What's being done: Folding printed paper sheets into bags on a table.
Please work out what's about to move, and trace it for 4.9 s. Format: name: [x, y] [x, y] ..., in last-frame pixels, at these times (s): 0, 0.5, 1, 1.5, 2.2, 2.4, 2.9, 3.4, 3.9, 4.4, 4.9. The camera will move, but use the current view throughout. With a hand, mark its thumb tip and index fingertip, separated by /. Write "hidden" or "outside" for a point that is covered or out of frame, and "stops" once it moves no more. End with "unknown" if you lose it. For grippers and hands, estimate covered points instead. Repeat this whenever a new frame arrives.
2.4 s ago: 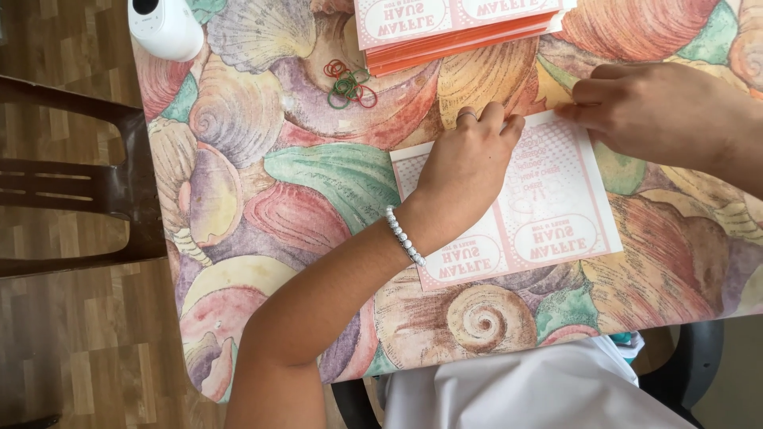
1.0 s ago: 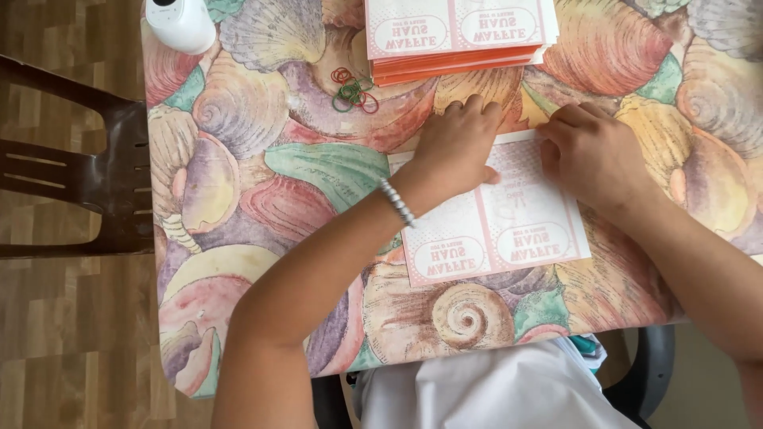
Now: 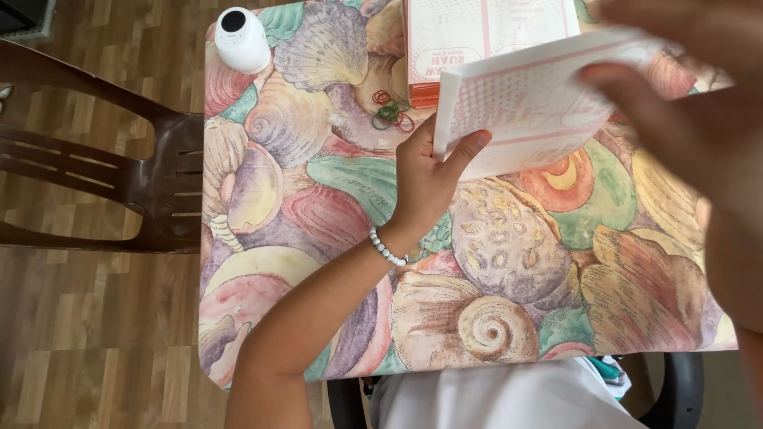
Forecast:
Waffle Haus printed paper sheet: [542, 105] [540, 138] [505, 233] [505, 230] [506, 231] [507, 232] stops
left hand: [485, 135]/[478, 121] [497, 155]/[490, 136] [433, 180]/[421, 166] [445, 204]/[426, 174] [445, 205]/[429, 170] [443, 204]/[428, 172] [442, 204]/[425, 170] [442, 206]/[423, 167] [441, 200]/[452, 162] [449, 210]/[455, 167] [446, 192]/[461, 168]
right hand: [580, 67]/[609, 9] [486, 58]/[481, 76] [436, 156]/[433, 149] [433, 166]/[430, 157] [452, 170]/[451, 171] [460, 177]/[464, 177] [461, 178]/[472, 182] [457, 174]/[465, 179] [496, 171]/[487, 169] [502, 179]/[478, 166] [532, 173]/[509, 167]

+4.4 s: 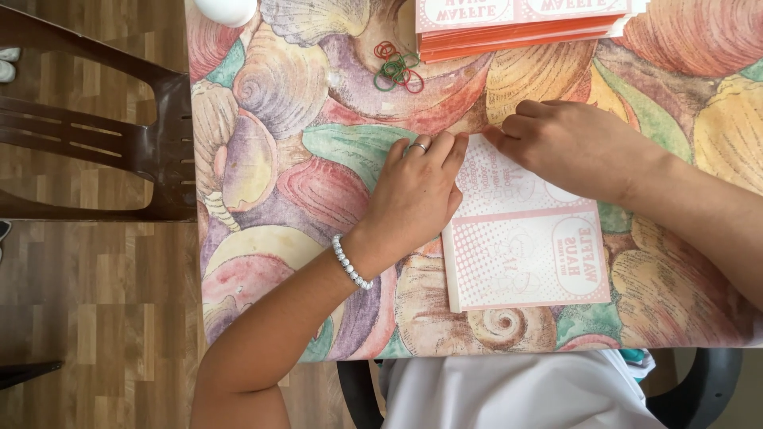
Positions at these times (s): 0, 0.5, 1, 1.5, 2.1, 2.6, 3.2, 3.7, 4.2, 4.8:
Waffle Haus printed paper sheet: [523, 217] [522, 218] [524, 217] [522, 217] [519, 216] [537, 144] [573, 104] [564, 131] [518, 149] [574, 118]
left hand: [456, 186]/[464, 137] [453, 167]/[471, 138] [463, 169]/[495, 132] [460, 162]/[490, 134] [459, 140]/[469, 136] [467, 92]/[457, 89] [465, 111]/[467, 105] [468, 106]/[462, 89] [509, 132]/[510, 84] [495, 127]/[497, 103]
right hand: [521, 148]/[492, 134] [558, 141]/[530, 134] [561, 137]/[513, 130] [594, 135]/[581, 140] [534, 146]/[518, 136] [572, 137]/[577, 82] [608, 102]/[618, 68] [663, 102]/[622, 100] [516, 146]/[525, 36] [571, 117]/[605, 24]

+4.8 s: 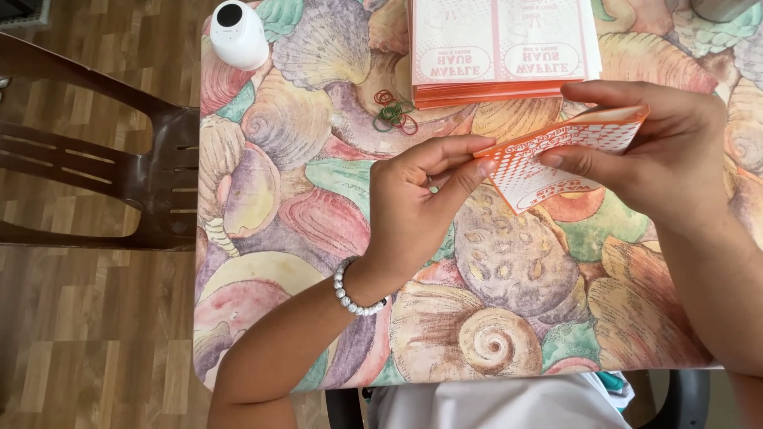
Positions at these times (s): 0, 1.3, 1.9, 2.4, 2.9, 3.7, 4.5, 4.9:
Waffle Haus printed paper sheet: [551, 161] [517, 196] [526, 171] [528, 181] [489, 198] [509, 183] [560, 225] [513, 181]
left hand: [488, 165]/[490, 146] [467, 154]/[472, 147] [469, 149]/[475, 138] [476, 156]/[480, 143] [464, 154]/[472, 148] [458, 151]/[462, 148] [485, 172]/[486, 173] [456, 162]/[457, 158]
right hand: [548, 160]/[571, 90] [580, 194]/[583, 129] [589, 148]/[603, 127] [595, 136]/[608, 120] [535, 204]/[547, 170] [580, 192]/[581, 133] [604, 117]/[615, 106] [460, 199]/[470, 178]

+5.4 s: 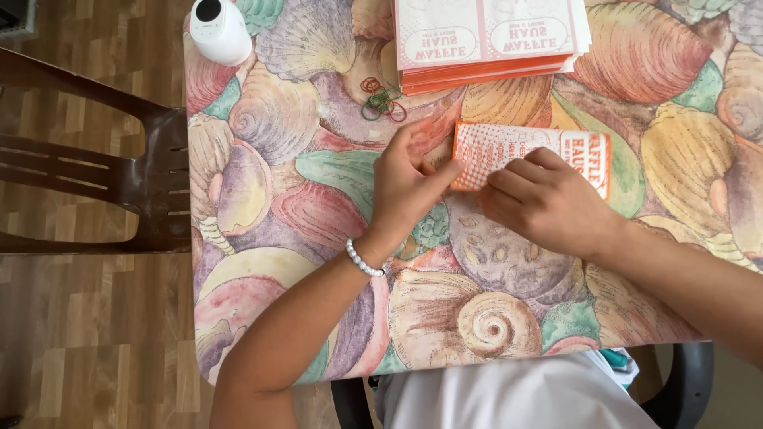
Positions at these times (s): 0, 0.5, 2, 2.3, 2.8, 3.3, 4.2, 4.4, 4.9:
Waffle Haus printed paper sheet: [531, 161] [536, 166] [536, 163] [532, 166] [533, 161] [532, 162] [533, 168] [564, 185] [661, 134]
left hand: [454, 166]/[435, 121] [481, 194]/[488, 151] [478, 196]/[482, 147] [481, 197]/[485, 144] [483, 195]/[478, 139] [485, 201]/[479, 142] [472, 139]/[464, 141] [511, 147]/[505, 146] [497, 93]/[489, 109]
right hand: [478, 192]/[492, 194] [506, 213]/[505, 202] [503, 147]/[497, 144] [586, 134]/[573, 126] [563, 214]/[556, 208] [497, 159]/[489, 132] [593, 133]/[584, 129] [537, 159]/[546, 114] [762, 133]/outside

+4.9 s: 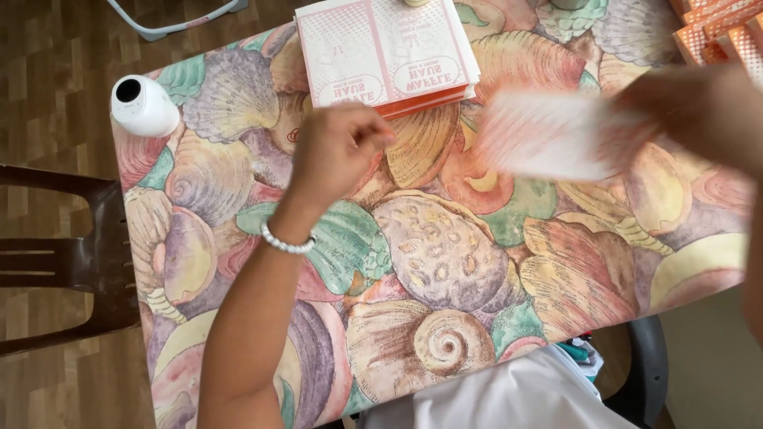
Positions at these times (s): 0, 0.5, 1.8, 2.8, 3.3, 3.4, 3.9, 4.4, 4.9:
Waffle Haus printed paper sheet: [381, 50] [381, 50] [344, 42] [346, 45] [351, 44] [351, 46] [336, 42] [326, 65] [326, 62]
left hand: [396, 131]/[391, 146] [353, 114]/[354, 92] [353, 103]/[346, 98] [349, 101]/[343, 101] [346, 102]/[342, 104] [349, 102]/[345, 102] [347, 101]/[341, 94] [252, 53]/[273, 86] [286, 76]/[288, 61]
right hand: [634, 126]/[656, 122] [617, 12]/outside [364, 100]/[359, 97] [360, 84]/[365, 90] [362, 108]/[358, 93] [366, 102]/[356, 95] [373, 55]/outside [400, 15]/outside outside

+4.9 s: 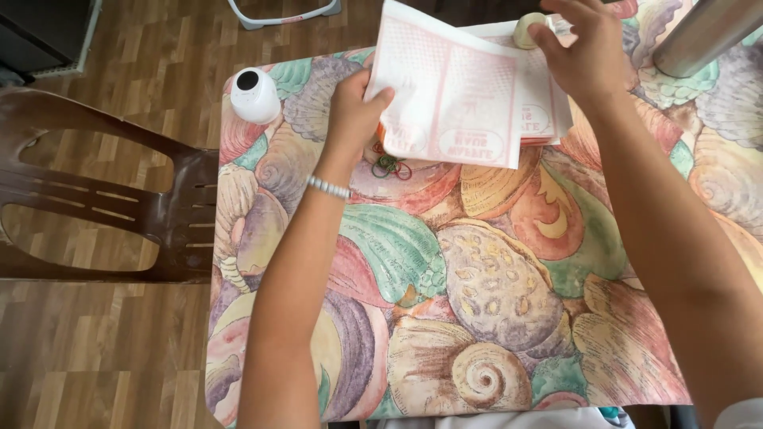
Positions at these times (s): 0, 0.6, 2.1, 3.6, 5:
Waffle Haus printed paper sheet: [447, 93] [501, 137] [493, 158] [506, 275] [505, 261]
left hand: [392, 92]/[396, 78] [414, 150]/[421, 134] [409, 169]/[417, 172] [412, 214]/[409, 196] [424, 212]/[437, 208]
right hand: [536, 25]/[543, 4] [542, 153]/[556, 137] [550, 168]/[570, 154] [477, 208]/[474, 210] [488, 212]/[458, 205]

